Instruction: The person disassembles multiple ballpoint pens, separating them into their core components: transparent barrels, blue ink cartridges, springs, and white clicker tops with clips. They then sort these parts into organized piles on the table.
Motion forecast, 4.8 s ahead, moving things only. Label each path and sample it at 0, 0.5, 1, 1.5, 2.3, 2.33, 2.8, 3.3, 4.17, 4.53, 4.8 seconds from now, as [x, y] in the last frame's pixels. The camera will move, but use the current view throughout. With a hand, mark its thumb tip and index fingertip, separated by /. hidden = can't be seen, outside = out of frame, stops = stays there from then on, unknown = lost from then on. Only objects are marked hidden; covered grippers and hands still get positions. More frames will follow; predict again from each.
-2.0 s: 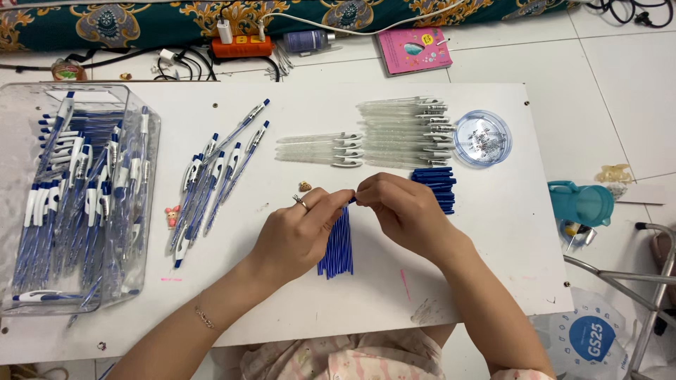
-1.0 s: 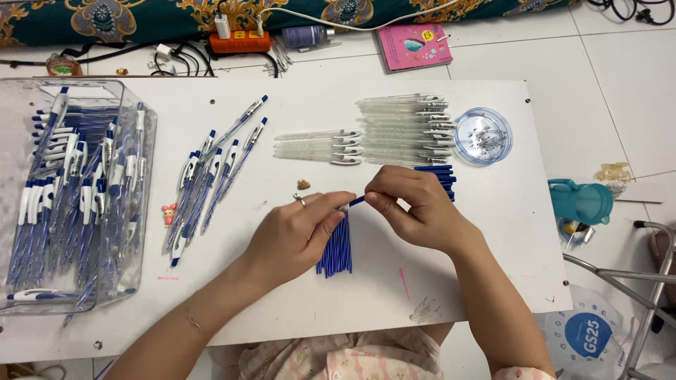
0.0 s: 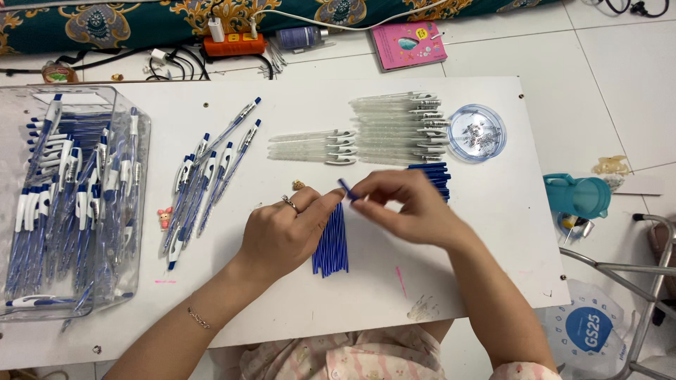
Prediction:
clear pen barrel with white clip: [330, 201] [329, 198] [308, 192] [341, 194] [470, 133] [476, 130] [479, 114] [481, 101] [308, 120] [308, 125] [307, 127]
blue pen clicker plunger: [348, 190] [429, 176] [430, 176] hidden hidden hidden hidden hidden hidden hidden hidden
blue ink cartridge: hidden hidden hidden [322, 189] [347, 204] [347, 203] [352, 203] [313, 216] hidden hidden hidden
left hand: [327, 205]/[342, 192] [321, 206]/[331, 191] [315, 195]/[321, 185] [293, 177]/[302, 173] [334, 210]/[351, 210] [334, 210]/[351, 209] [339, 221]/[344, 213] [322, 234]/[327, 220] [298, 202]/[294, 189] [244, 170]/[231, 161] [242, 167]/[231, 164]
right hand: [358, 204]/[346, 197] [444, 180]/[441, 180] [443, 180]/[440, 175] [354, 240]/[346, 170] [471, 124]/[440, 142] [469, 124]/[442, 141] [385, 157]/[380, 164] [485, 123]/[489, 105] [326, 115]/[314, 112] [329, 122]/[317, 116] [329, 123]/[317, 117]

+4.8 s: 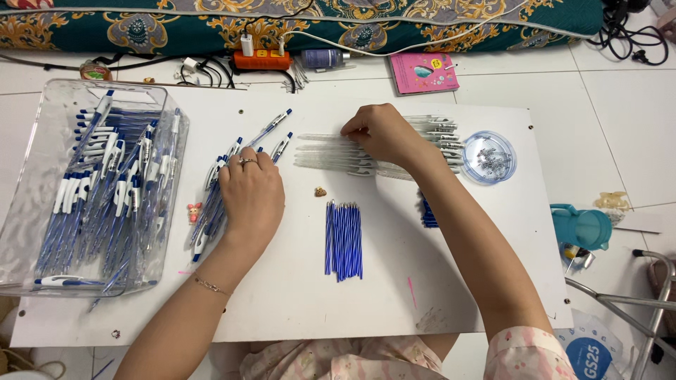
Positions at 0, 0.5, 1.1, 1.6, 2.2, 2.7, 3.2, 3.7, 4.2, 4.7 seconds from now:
clear pen barrel with white clip: [275, 155] [336, 170] [350, 197] [350, 202] [337, 219] [337, 215] [338, 214] [326, 235] [390, 205] [481, 153]
blue pen clicker plunger: hidden hidden [373, 191] [369, 198] [378, 202] [393, 187] [443, 198] [442, 198] hidden hidden
left hand: [270, 169]/[261, 166] [317, 178]/[318, 173] [343, 199]/[342, 198] [338, 201]/[342, 201] [340, 208]/[351, 229] [345, 216]/[365, 209] [344, 216]/[361, 208] [348, 213]/[361, 205] [341, 202]/[354, 199] [354, 212]/[371, 217]
right hand: [354, 135]/[343, 129] [352, 147]/[347, 151] [373, 184]/[376, 200] [368, 191]/[376, 212] [388, 193]/[382, 200] [408, 182]/[404, 186] [455, 201]/[454, 202] [452, 199]/[453, 198] [368, 222]/[370, 176] [489, 147]/[452, 157]

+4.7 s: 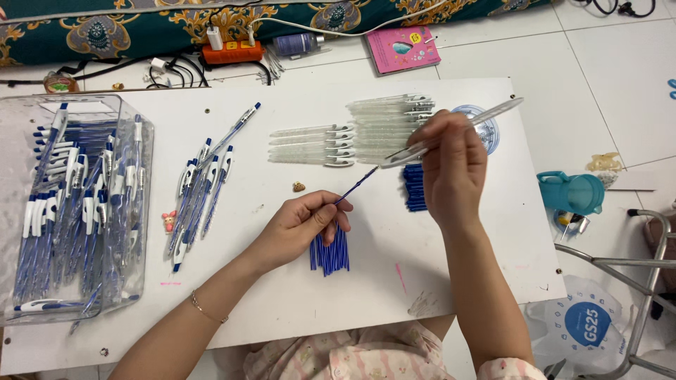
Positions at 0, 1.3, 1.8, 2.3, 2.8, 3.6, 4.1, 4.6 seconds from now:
clear pen barrel with white clip: [452, 132] [319, 117] [300, 117] [305, 124] stops
clear pen barrel with white clip: [231, 133] [231, 133] [231, 133] [230, 134] [232, 123] [326, 187] [333, 198] [322, 185]
blue pen clicker plunger: hidden hidden hidden hidden hidden [366, 173] [431, 156] [466, 135]
blue ink cartridge: [349, 192] [310, 225] hidden hidden hidden hidden hidden hidden
blue ink cartridge: hidden hidden hidden hidden hidden hidden [385, 174] [358, 161]
left hand: [332, 205]/[351, 208] [314, 240]/[314, 264] [292, 213]/[288, 214] [227, 156]/[218, 144] [219, 142]/[221, 137] [304, 199]/[322, 190] [315, 201]/[334, 209] [300, 200]/[324, 199]
right hand: [461, 125]/[424, 139] [330, 122]/[316, 109] [317, 113]/[304, 108] [324, 118]/[313, 113] [332, 99]/[322, 95] [364, 168]/[368, 171] [461, 142]/[467, 141] [471, 156]/[482, 150]

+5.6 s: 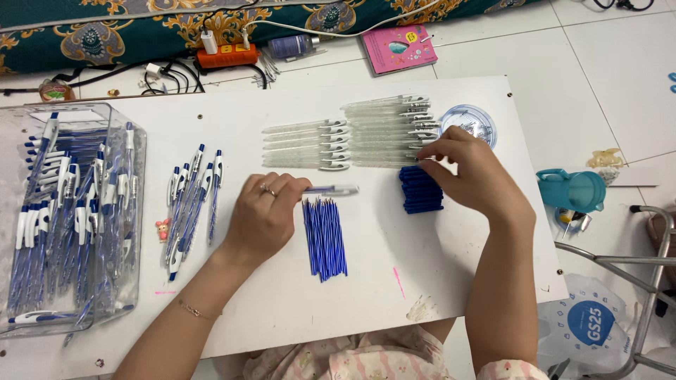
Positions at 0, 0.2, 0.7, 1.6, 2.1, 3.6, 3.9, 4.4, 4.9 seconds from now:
clear pen barrel with white clip: [315, 190] [313, 196] [291, 191] [232, 187] [265, 202] [316, 236] [309, 209] [290, 107] [308, 118]
blue ink cartridge: [315, 190] [317, 196] [308, 197] [337, 176] [356, 164] hidden hidden hidden hidden
left hand: [295, 187]/[309, 188] [298, 186]/[300, 188] [287, 180]/[283, 183] [261, 175]/[253, 155] [281, 173]/[275, 175] [335, 220]/[325, 190] [312, 212]/[314, 197] [295, 112]/[295, 97] [314, 116]/[316, 110]
right hand: [424, 166]/[419, 157] [361, 214]/[349, 183] [334, 201]/[315, 205] [360, 178]/[350, 185] [362, 176]/[366, 167] [371, 171]/[363, 168] [477, 124]/[481, 122] [552, 105]/[541, 110] [548, 98]/[535, 107]

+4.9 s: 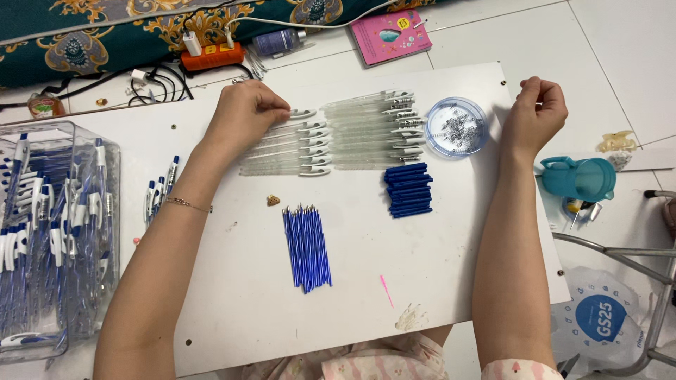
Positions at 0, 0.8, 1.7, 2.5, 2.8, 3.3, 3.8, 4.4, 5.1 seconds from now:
clear pen barrel with white clip: hidden hidden [188, 204] [298, 218] [300, 213] [304, 212] [295, 208] stops
blue pen clicker plunger: hidden hidden [190, 175] [343, 200] [340, 195] [342, 186] [345, 177] [328, 179] [327, 188]
left hand: [289, 113]/[291, 107] [265, 102]/[251, 102] [196, 201]/[194, 203] [294, 215]/[312, 205] [296, 212]/[312, 200] [300, 218]/[312, 202] [302, 211]/[308, 193] [297, 217]/[318, 193] [300, 215]/[315, 183]
right hand: [538, 80]/[525, 90] [532, 79]/[520, 90] [462, 93]/[453, 103] [354, 165]/[356, 202] [343, 177]/[356, 206] [334, 183]/[338, 205] [360, 164]/[351, 167] [354, 180]/[352, 178] [342, 195]/[338, 190]

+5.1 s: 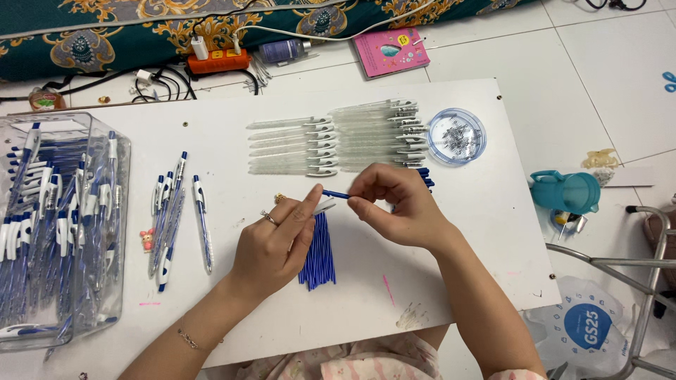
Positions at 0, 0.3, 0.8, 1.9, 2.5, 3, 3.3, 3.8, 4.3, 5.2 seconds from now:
clear pen barrel with white clip: [311, 213] [314, 217] [316, 218] [254, 214] [231, 213] [217, 204] [221, 199] [220, 212] [236, 227] [299, 123]
blue pen clicker plunger: [337, 194] [397, 160] [409, 175] [409, 174] hidden hidden hidden hidden hidden hidden
blue ink cartridge: hidden hidden hidden hidden [342, 200] [318, 226] [312, 249] hidden hidden hidden
left hand: [309, 220]/[324, 190] [313, 222]/[328, 197] [314, 223]/[325, 207] [306, 221]/[316, 213] [282, 204]/[284, 208] [288, 205]/[278, 209] [293, 213]/[279, 217] [302, 228]/[288, 235] [303, 249]/[308, 241] [303, 134]/[308, 131]
right hand: [351, 201]/[348, 197] [399, 162]/[392, 158] [415, 181]/[412, 175] [319, 225]/[311, 222] [350, 203]/[353, 200] [312, 250]/[316, 257] [311, 264]/[309, 270] [314, 238]/[303, 236] [316, 227]/[297, 243] [445, 133]/[455, 109]

